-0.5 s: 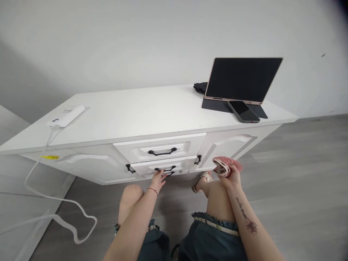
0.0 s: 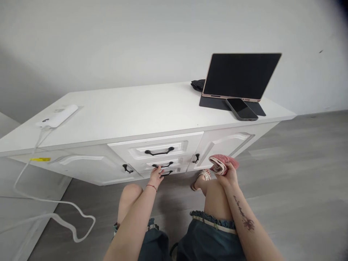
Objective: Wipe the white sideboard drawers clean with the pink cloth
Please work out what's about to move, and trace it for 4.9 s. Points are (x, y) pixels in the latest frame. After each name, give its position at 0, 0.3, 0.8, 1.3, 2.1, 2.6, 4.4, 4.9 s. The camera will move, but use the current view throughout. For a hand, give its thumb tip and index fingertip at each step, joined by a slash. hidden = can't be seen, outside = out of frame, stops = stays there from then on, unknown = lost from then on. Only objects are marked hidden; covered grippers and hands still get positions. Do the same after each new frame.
pink patterned cloth: hidden hidden (180, 216) (168, 212) (172, 217) (176, 214) (173, 248) (171, 233)
left hand: (161, 166)/(159, 169) (165, 169)/(164, 171) (174, 218)/(175, 204) (161, 219)/(157, 209) (161, 216)/(154, 197) (165, 219)/(160, 217) (173, 231)/(163, 207) (164, 213)/(168, 205)

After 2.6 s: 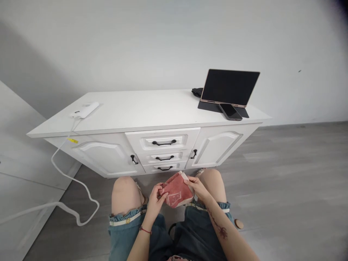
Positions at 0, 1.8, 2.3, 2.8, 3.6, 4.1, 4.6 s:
pink patterned cloth: (177, 189) (175, 203) (174, 195) (183, 187) (192, 193) (191, 176) (162, 142)
white drawer with black handle: (164, 141) (164, 141) (164, 141) (164, 141) (163, 144) (164, 163) (166, 177)
left hand: (168, 193)/(163, 192) (175, 192)/(167, 179) (168, 182)/(171, 181) (165, 170)/(165, 168) (163, 145)/(160, 147) (165, 165)/(161, 169) (165, 180)/(162, 184)
right hand: (184, 181)/(182, 182) (178, 199)/(174, 191) (172, 201)/(169, 186) (186, 188)/(185, 187) (192, 198)/(188, 191) (198, 180)/(192, 178) (164, 139)/(164, 142)

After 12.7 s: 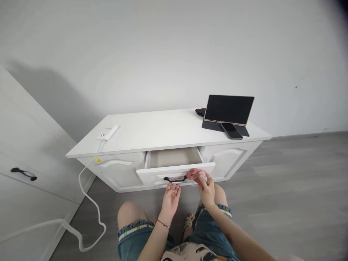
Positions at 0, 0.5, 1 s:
pink patterned cloth: (198, 175) (177, 178) (152, 180)
left hand: (176, 191)/(171, 184) (167, 195)/(167, 190) (154, 203)/(153, 203)

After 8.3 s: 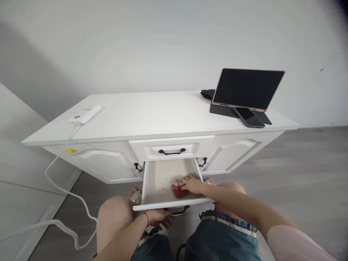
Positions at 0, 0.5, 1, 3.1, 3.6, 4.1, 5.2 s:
pink patterned cloth: (181, 188) (179, 168) (168, 167) (154, 195) (157, 189) (160, 181) (193, 177)
white drawer with black handle: (174, 207) (177, 206) (174, 208) (171, 207) (172, 190) (174, 178) (172, 173)
left hand: (175, 208)/(173, 222) (175, 206)/(173, 224) (176, 208)/(172, 225) (177, 207)/(173, 220) (171, 192)/(172, 198) (170, 181)/(170, 179) (171, 176)/(169, 179)
right hand: (187, 192)/(181, 191) (186, 172)/(178, 166) (173, 171)/(167, 164) (158, 191)/(152, 192) unknown

